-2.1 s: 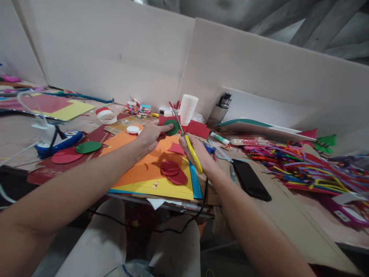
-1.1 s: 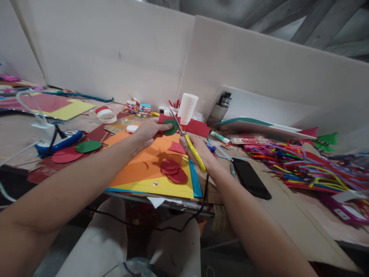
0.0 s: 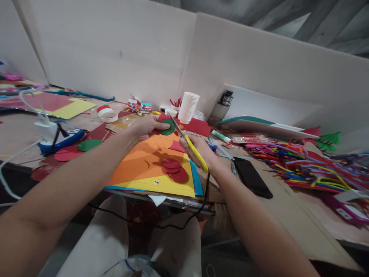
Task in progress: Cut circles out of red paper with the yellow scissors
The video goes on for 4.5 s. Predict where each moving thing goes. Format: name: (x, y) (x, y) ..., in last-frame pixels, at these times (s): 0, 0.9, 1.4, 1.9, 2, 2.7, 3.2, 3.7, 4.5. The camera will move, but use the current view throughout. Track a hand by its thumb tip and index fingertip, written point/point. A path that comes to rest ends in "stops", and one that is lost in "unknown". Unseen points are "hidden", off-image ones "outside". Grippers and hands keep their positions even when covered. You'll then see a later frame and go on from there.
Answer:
yellow-handled scissors: (189, 142) (203, 140) (190, 136) (209, 130) (208, 130) (188, 141) (188, 138) stops
green circle template: (167, 127) (161, 128) (175, 144) (185, 133) (184, 134) (161, 113) (173, 123) stops
red paper piece: (163, 119) (161, 119) (177, 136) (190, 127) (189, 127) (163, 104) (173, 114) stops
left hand: (173, 127)/(171, 124) (167, 130)/(166, 126) (179, 147)/(178, 145) (189, 133)/(187, 131) (189, 133)/(188, 131) (166, 110)/(161, 111) (179, 119)/(174, 119) (179, 119)/(173, 119) (177, 122)/(173, 121)
right hand: (178, 139)/(185, 148) (190, 143)/(193, 145) (179, 141)/(184, 132) (191, 129)/(200, 126) (189, 129)/(198, 126) (177, 140)/(180, 143) (178, 133)/(180, 139) (178, 132)/(180, 139) (179, 134)/(182, 142)

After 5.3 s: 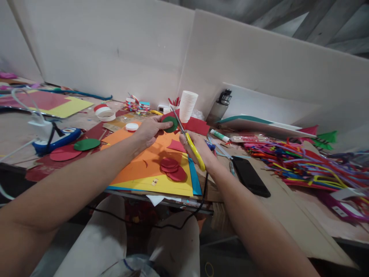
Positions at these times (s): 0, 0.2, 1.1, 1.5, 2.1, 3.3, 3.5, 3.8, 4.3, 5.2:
green circle template: (170, 124) (169, 125) (169, 130) (167, 131) (174, 145) (171, 118) (171, 118) (171, 119) (171, 119) (170, 123)
red paper piece: (170, 115) (169, 116) (168, 122) (167, 124) (177, 140) (172, 110) (172, 110) (172, 111) (171, 112) (171, 114)
left hand: (176, 123)/(173, 120) (175, 123)/(174, 121) (173, 129)/(173, 126) (172, 132)/(170, 131) unknown
right hand: (178, 135)/(184, 143) (179, 135)/(182, 143) (177, 138)/(181, 146) (176, 138)/(183, 147) (175, 141)/(182, 132) (178, 132)/(179, 136) (177, 133)/(180, 137) (176, 133)/(179, 137) (176, 135)/(180, 140) (177, 135)/(182, 141)

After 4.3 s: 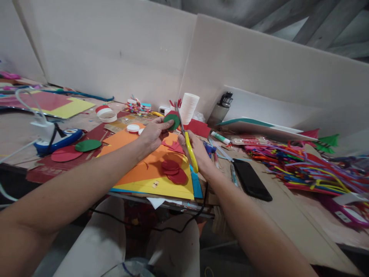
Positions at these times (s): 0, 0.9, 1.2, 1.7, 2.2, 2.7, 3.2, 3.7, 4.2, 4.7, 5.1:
yellow-handled scissors: (187, 138) (188, 140) (188, 139) (188, 141) (188, 141) (189, 143) (188, 144) (187, 145) (186, 146) (186, 145) (190, 134)
green circle template: (172, 122) (171, 125) (171, 125) (171, 127) (170, 129) (169, 130) (168, 131) (165, 132) (163, 134) (163, 135) (173, 144)
left hand: (176, 121)/(171, 121) (176, 125)/(170, 124) (176, 125)/(171, 124) (176, 127)/(172, 126) (174, 130)/(170, 129) (173, 131)/(169, 130) (172, 133)/(169, 131) (169, 135)/(167, 132) (165, 137)/(166, 134) (165, 138)/(165, 136) (175, 148)/(174, 146)
right hand: (177, 137)/(181, 142) (178, 138)/(183, 144) (179, 138)/(185, 146) (180, 139)/(184, 146) (180, 140)/(182, 146) (180, 143)/(181, 147) (178, 144)/(179, 146) (177, 145)/(180, 150) (176, 147)/(184, 154) (176, 145)/(183, 151) (175, 146)/(182, 132)

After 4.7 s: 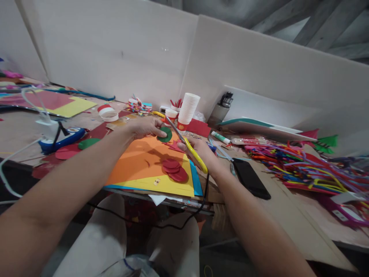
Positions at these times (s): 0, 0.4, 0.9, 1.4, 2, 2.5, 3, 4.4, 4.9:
yellow-handled scissors: (187, 144) (190, 133) (206, 129) (190, 137) (187, 138) (187, 138) (188, 139) (190, 143) (189, 151)
green circle template: (164, 134) (175, 143) (183, 132) (173, 123) (172, 120) (172, 122) (171, 122) (166, 135) (170, 152)
left hand: (167, 137)/(167, 135) (176, 147)/(175, 145) (187, 133)/(184, 132) (178, 121)/(176, 119) (176, 119)/(172, 119) (177, 119)/(172, 119) (175, 120)/(172, 119) (171, 137)/(168, 135) (172, 154)/(170, 154)
right hand: (177, 144)/(184, 150) (176, 145)/(183, 131) (189, 133)/(199, 127) (181, 136)/(184, 138) (178, 138)/(183, 143) (178, 137)/(180, 141) (178, 139)/(181, 143) (182, 142)/(184, 145) (192, 151)/(192, 148)

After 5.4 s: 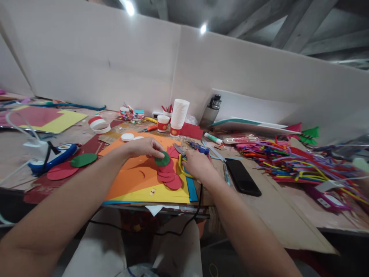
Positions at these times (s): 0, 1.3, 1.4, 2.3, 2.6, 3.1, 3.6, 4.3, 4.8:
yellow-handled scissors: (183, 158) hidden hidden (179, 161) (179, 161) (185, 159) (188, 139) (182, 144) (179, 155)
green circle template: (162, 158) (149, 124) (148, 124) (144, 121) (145, 122) (158, 136) (166, 147) (168, 148) (157, 128)
red paper square: (173, 152) (173, 152) (173, 152) (173, 152) (173, 152) (173, 152) (173, 152) (174, 148) (166, 128)
curved red paper scrap: hidden (160, 148) (159, 147) outside hidden hidden hidden hidden hidden
left hand: (164, 158)/(163, 158) (149, 121)/(145, 124) (149, 121)/(146, 123) (142, 118)/(139, 121) (143, 119)/(141, 121) (160, 133)/(157, 135) (169, 144)/(166, 144) (170, 152)/(168, 148) (164, 129)/(161, 127)
right hand: (184, 161)/(186, 156) (163, 149)/(160, 150) (164, 148)/(160, 148) (136, 194)/(133, 192) (141, 192)/(142, 197) (183, 156)/(185, 151) (190, 145)/(189, 138) (184, 147)/(184, 139) (181, 146)/(181, 147)

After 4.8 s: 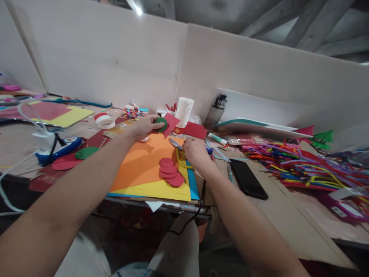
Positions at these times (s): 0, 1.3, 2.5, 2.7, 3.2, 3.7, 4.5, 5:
yellow-handled scissors: (182, 153) (184, 157) (184, 157) (184, 157) (180, 151) (189, 134) hidden hidden
green circle template: (161, 125) (182, 133) (181, 133) (177, 133) (163, 122) (165, 117) stops
red paper square: (170, 125) (182, 134) (181, 134) (177, 135) (164, 124) (166, 119) (169, 122) (169, 122)
left hand: (167, 125)/(165, 124) (180, 127)/(179, 132) (182, 132)/(181, 133) (179, 132)/(176, 132) (164, 121)/(162, 121) (163, 116)/(161, 115) (170, 116)/(164, 117) (168, 117)/(164, 116)
right hand: (184, 144)/(184, 145) (184, 132)/(186, 137) (182, 133)/(185, 137) (180, 135)/(182, 141) (185, 154)/(185, 145) (182, 142)/(183, 129) unknown

